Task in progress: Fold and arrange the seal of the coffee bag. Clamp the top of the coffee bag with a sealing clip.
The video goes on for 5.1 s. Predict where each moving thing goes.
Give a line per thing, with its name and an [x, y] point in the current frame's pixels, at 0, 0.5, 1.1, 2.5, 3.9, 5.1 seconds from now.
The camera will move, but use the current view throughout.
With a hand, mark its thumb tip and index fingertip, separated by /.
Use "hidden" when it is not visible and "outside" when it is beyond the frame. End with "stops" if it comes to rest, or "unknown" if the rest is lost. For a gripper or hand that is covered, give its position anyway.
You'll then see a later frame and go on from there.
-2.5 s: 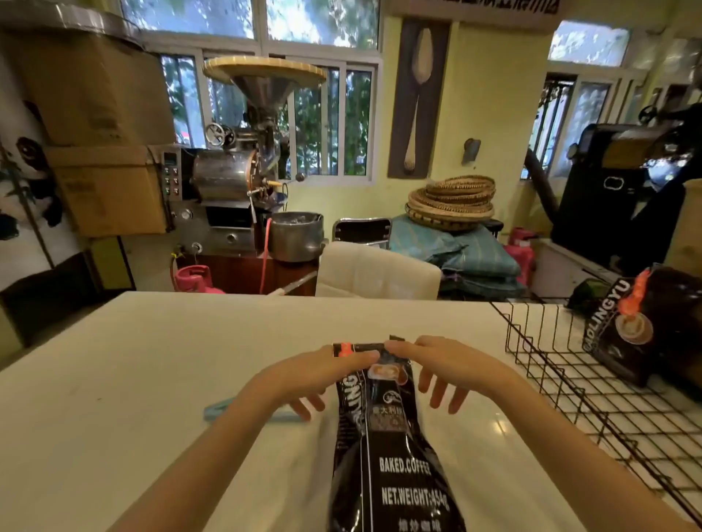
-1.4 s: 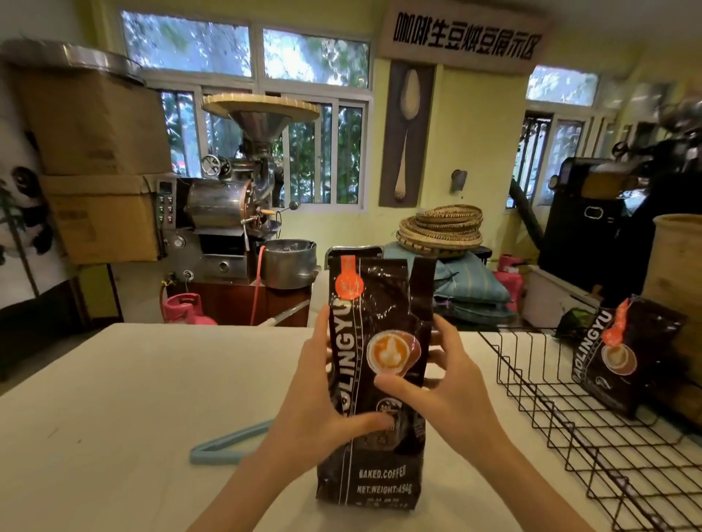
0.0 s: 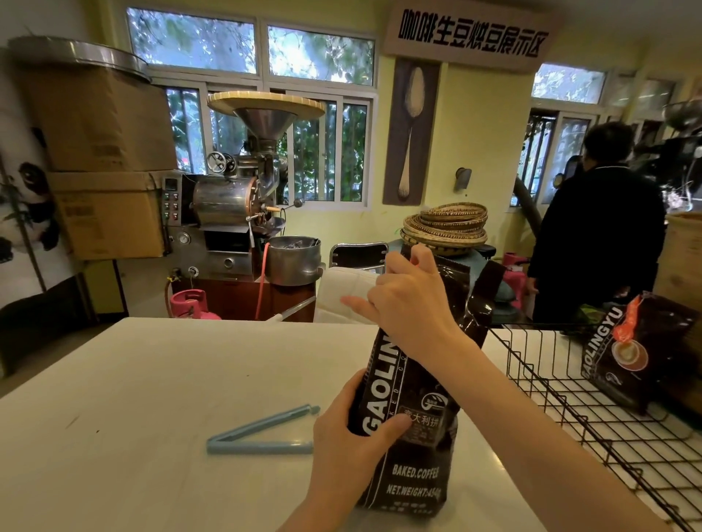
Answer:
dark brown coffee bag: [417, 397] [397, 400] [396, 393] [397, 396] [397, 413] [397, 414]
light blue sealing clip: [261, 434] [261, 434] [261, 434] [261, 434] [261, 434] [287, 358]
left hand: [411, 416]/[381, 380] [368, 356]/[382, 360] [355, 339]/[344, 320] [436, 305]/[417, 250] [362, 317]/[371, 317] [279, 368]/[284, 369]
right hand: [345, 288]/[384, 304] [331, 323]/[327, 295] [394, 434]/[414, 382] [416, 359]/[403, 337] [425, 332]/[419, 322] [420, 323]/[417, 315]

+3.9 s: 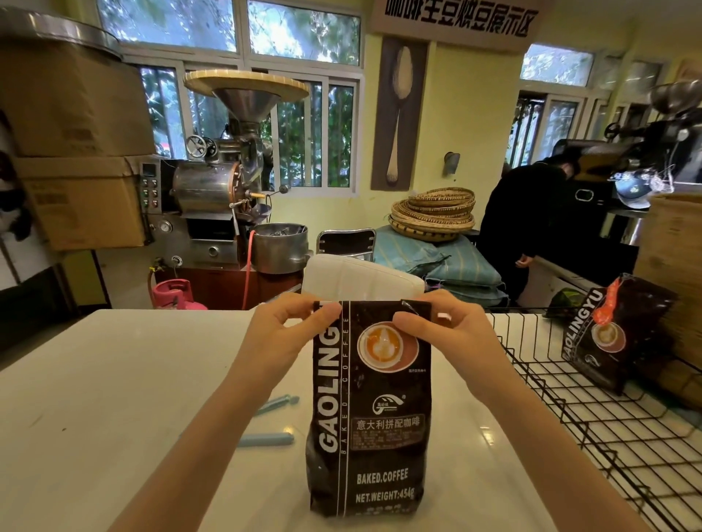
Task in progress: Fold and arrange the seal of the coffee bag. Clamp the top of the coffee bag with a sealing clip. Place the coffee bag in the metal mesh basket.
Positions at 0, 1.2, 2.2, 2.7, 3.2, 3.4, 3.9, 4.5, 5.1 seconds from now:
dark brown coffee bag: [371, 404] [374, 403] [376, 412] [379, 417] [379, 418] [378, 416] [381, 419] [377, 416] [491, 333]
light blue sealing clip: [263, 426] [256, 349] [400, 337] [403, 338] [404, 335] [412, 332] [422, 336] [397, 333] [553, 247]
left hand: [334, 305]/[344, 304] [250, 359]/[257, 360] [388, 331]/[386, 268] [390, 333]/[392, 287] [391, 329]/[402, 284] [434, 334]/[436, 301] [432, 333]/[442, 316] [375, 444]/[340, 348] [461, 354]/[452, 291]
right hand: [400, 319]/[394, 309] [397, 310]/[394, 301] [432, 304]/[405, 294] [432, 310]/[439, 316] [437, 340]/[433, 322] [435, 340]/[436, 322] [442, 339]/[446, 320] [437, 339]/[438, 308] [518, 330]/[537, 296]

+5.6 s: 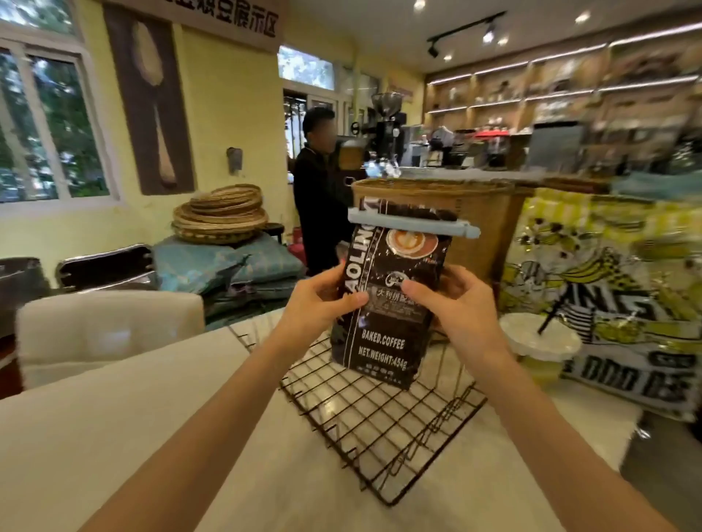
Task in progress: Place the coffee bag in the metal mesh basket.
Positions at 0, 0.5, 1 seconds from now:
dark brown coffee bag: [392, 293] [426, 327] [434, 332]
light blue sealing clip: [414, 224] [449, 273] [458, 276]
left hand: [367, 299]/[369, 269] [405, 317]/[411, 301] [417, 325]/[416, 302]
right hand: [401, 284]/[420, 262] [431, 317]/[460, 296] [438, 324]/[471, 300]

